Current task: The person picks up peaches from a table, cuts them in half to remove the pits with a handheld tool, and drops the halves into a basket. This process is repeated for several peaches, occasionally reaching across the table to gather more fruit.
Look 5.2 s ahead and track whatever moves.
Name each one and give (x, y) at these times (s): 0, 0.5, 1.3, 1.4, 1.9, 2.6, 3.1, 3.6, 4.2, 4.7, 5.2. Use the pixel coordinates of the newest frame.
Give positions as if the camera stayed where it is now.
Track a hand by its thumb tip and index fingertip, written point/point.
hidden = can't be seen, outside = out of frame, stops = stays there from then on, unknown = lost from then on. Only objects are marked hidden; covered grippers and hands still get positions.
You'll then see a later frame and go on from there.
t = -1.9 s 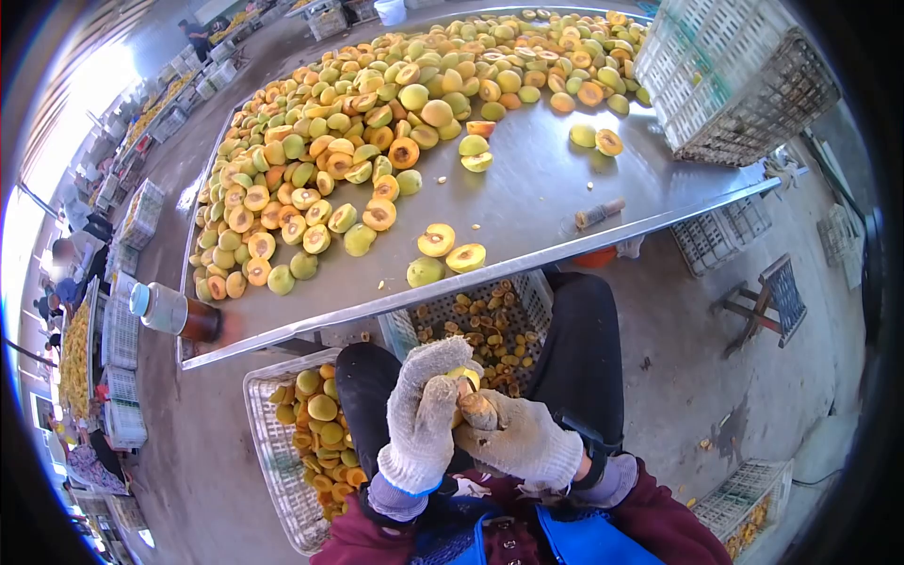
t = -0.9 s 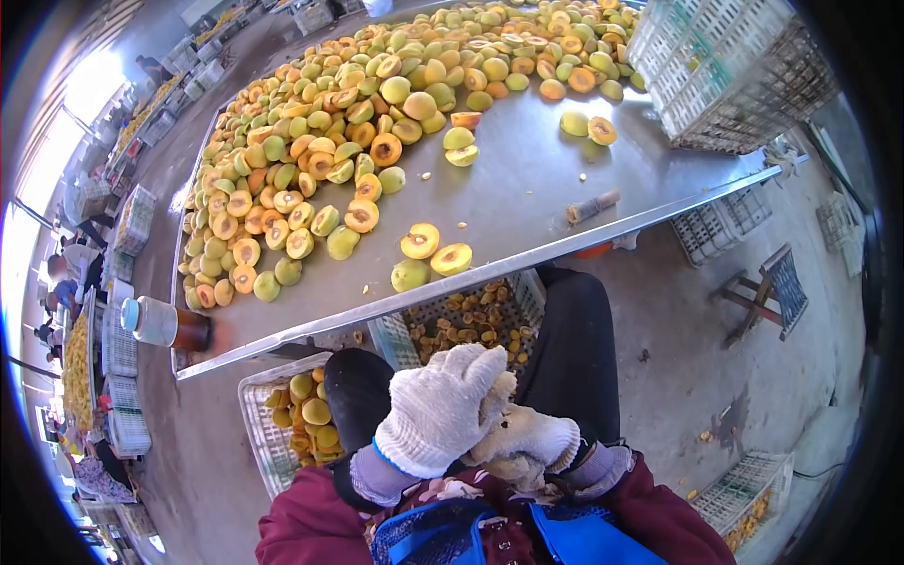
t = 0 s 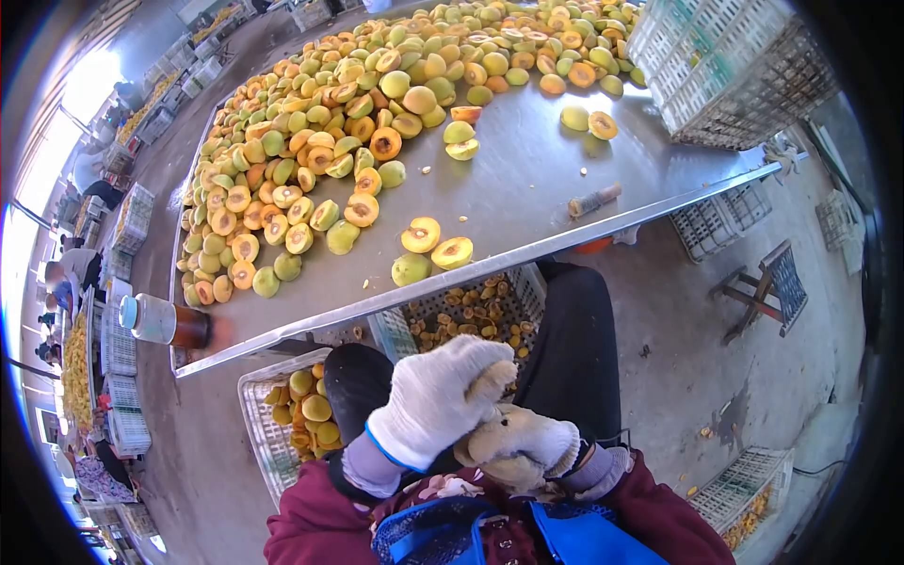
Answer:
pitting knife with wooden handle: hidden hidden (483, 423) (482, 425) (491, 416) (439, 413) (464, 371) (486, 330) (474, 336) (467, 351) (459, 368)
yellow-green peach half: hidden (465, 412) (497, 395) (495, 397) (312, 399) hidden hidden hidden hidden hidden hidden
green-skinned peach half: (411, 268) (411, 268) (411, 268) (411, 268) (411, 268) (411, 268) (411, 268) hidden hidden (428, 324) (410, 347)
left hand: (498, 373)/(496, 357) (494, 398)/(499, 377) (484, 377)/(501, 359) (482, 379)/(502, 363) (267, 387)/(299, 361) (365, 438)/(360, 429) (437, 416)/(436, 377) (442, 285)/(430, 247) (399, 268)/(389, 236) (436, 318)/(436, 287) (362, 324)/(407, 303)
right hand: (476, 456)/(462, 456) (480, 476)/(493, 478) (471, 465)/(459, 465) (473, 471)/(465, 472) (476, 462)/(480, 454) (436, 448)/(430, 441) (427, 444)/(429, 434) (469, 364)/(474, 348) (464, 364)/(459, 343) (450, 374)/(449, 359) (446, 398)/(458, 369)

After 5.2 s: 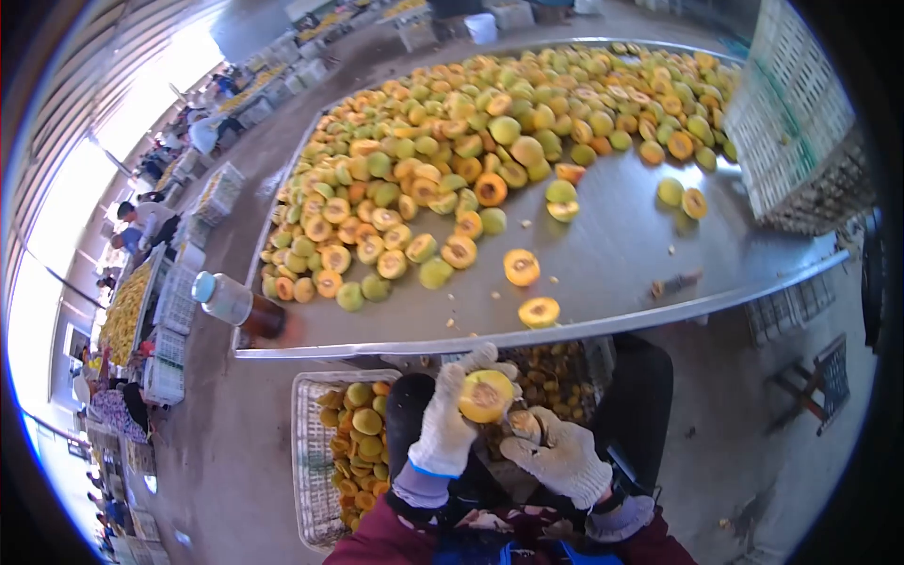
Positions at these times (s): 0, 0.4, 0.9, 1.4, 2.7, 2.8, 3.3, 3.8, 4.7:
pitting knife with wooden handle: (523, 422) (519, 430) (523, 439) (526, 437) (531, 449) (532, 446) (525, 423) (528, 416) (532, 431)
green-skinned peach half: (484, 395) (505, 409) (521, 415) (528, 413) (544, 419) (537, 424) hidden hidden hidden
yellow peach half: (521, 267) (521, 267) (521, 267) (521, 267) (521, 267) (521, 267) (521, 267) (535, 275) (504, 398)
left hand: (448, 367)/(490, 354) (477, 378)/(514, 373) (515, 382)/(537, 393) (510, 407)/(519, 377) (534, 406)/(546, 395) (535, 402)/(551, 401) (380, 366)/(373, 346) (534, 285)/(525, 261) (505, 380)/(510, 365)
right hand: (504, 448)/(521, 423) (501, 450)/(519, 428) (507, 454)/(522, 442) (508, 458)/(510, 462) (525, 475)/(513, 479) (540, 483)/(520, 491) (507, 448)/(505, 449) (512, 436)/(517, 439) (509, 443)/(525, 428)

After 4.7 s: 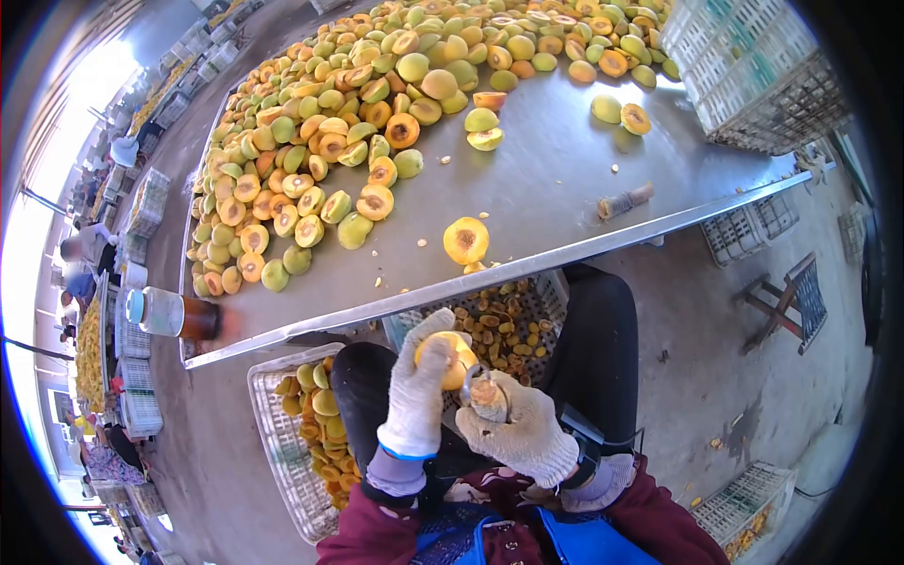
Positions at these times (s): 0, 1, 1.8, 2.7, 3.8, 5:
pitting knife with wooden handle: (484, 394) (488, 419) (480, 424) (486, 390) (484, 411) (487, 418)
yellow peach half: (446, 359) (486, 386) (474, 399) hidden hidden hidden
yellow peach half: (466, 240) (466, 240) (466, 240) (469, 264) (483, 384) (490, 389)
left hand: (442, 340)/(447, 320) (474, 376)/(489, 361) (435, 352)/(486, 352) (471, 275)/(456, 238) (455, 371)/(470, 342) (461, 367)/(485, 349)
right hand: (460, 413)/(476, 391) (480, 462)/(476, 467) (503, 428)/(475, 451) (467, 420)/(474, 414) (464, 445)/(469, 426) (464, 443)/(475, 427)

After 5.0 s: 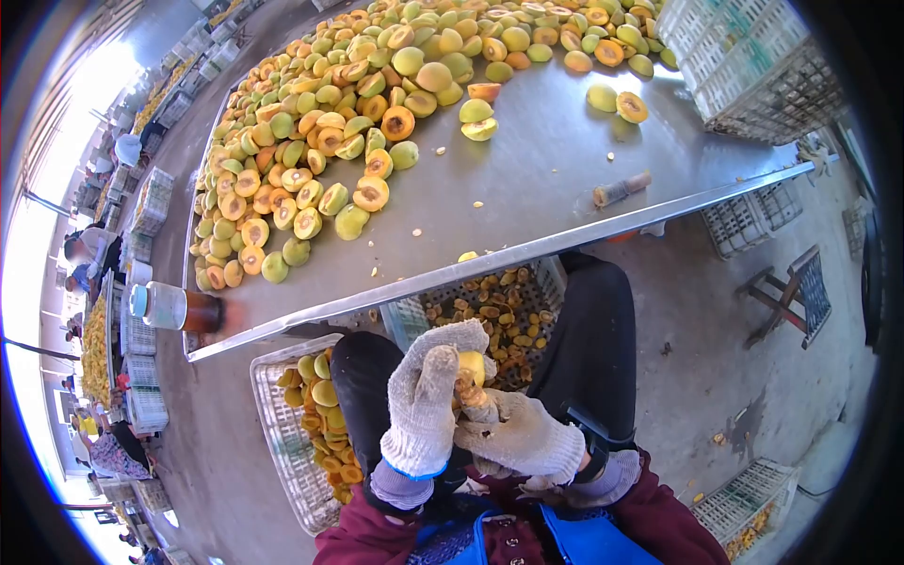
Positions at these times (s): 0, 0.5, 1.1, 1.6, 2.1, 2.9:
pitting knife with wooden handle: (477, 405) (481, 425) (487, 450) (443, 399) (428, 388) (427, 387)
yellow peach half: (469, 371) (439, 368) (408, 363) hidden hidden hidden
large green peach half: (352, 222) (352, 222) (352, 222) (352, 222) (375, 248) (436, 241)
left hand: (446, 351)/(472, 334) (509, 420)/(499, 375) (366, 324)/(424, 316) (302, 258)/(282, 235) (342, 216)/(329, 181) (338, 244)/(341, 228)
right hand: (453, 430)/(466, 414) (492, 475)/(480, 473) (484, 492)/(485, 494) (435, 433)/(451, 432) (421, 414)/(432, 414) (421, 412)/(427, 409)

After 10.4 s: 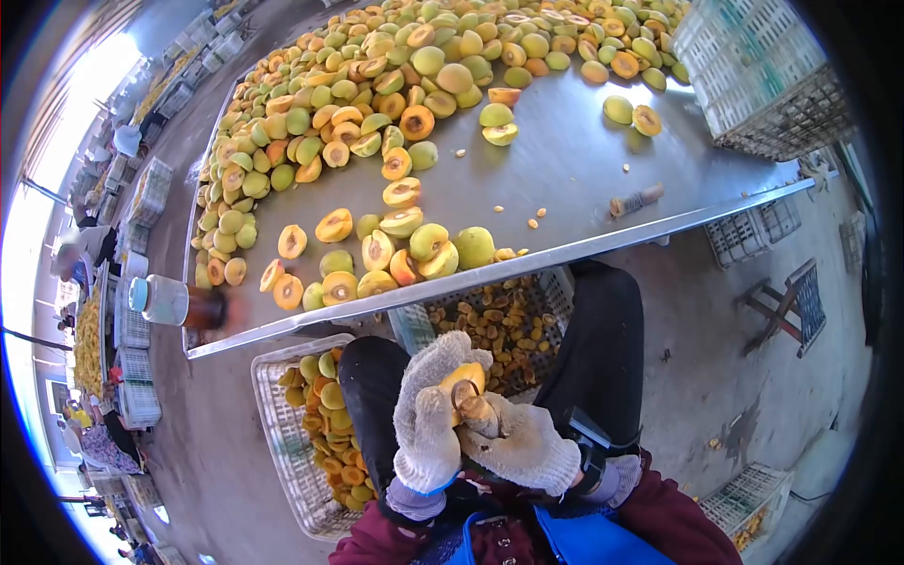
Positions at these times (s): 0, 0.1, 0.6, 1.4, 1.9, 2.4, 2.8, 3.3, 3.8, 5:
pitting knife with wooden handle: (477, 412) (481, 412) (488, 411) (493, 413) (497, 414) (484, 384) (475, 391) (486, 394) (502, 392) (512, 407)
orange-fleshed peach half: (463, 387) (470, 380) (473, 385) (437, 383) (417, 382) hidden hidden hidden hidden hidden
pale yellow-green peach half: (339, 288) (339, 288) (339, 288) (339, 288) (339, 288) (370, 310) (410, 337) (456, 361) (485, 366) (493, 379)
left hand: (429, 398)/(449, 348) (447, 390)/(461, 346) (435, 365)/(468, 337) (518, 408)/(525, 378) (362, 343)/(404, 339) (351, 290)/(332, 268) (410, 334)/(396, 281) (425, 343)/(453, 315) (472, 370)/(472, 319) (505, 390)/(484, 334)
right hand: (455, 438)/(468, 411) (458, 439)/(467, 414) (464, 434)/(469, 411) (503, 467)/(493, 470) (509, 476)/(499, 477) (465, 413)/(477, 421) (464, 406)/(477, 394) (468, 416)/(481, 397) (477, 424)/(478, 410) (490, 439)/(483, 431)

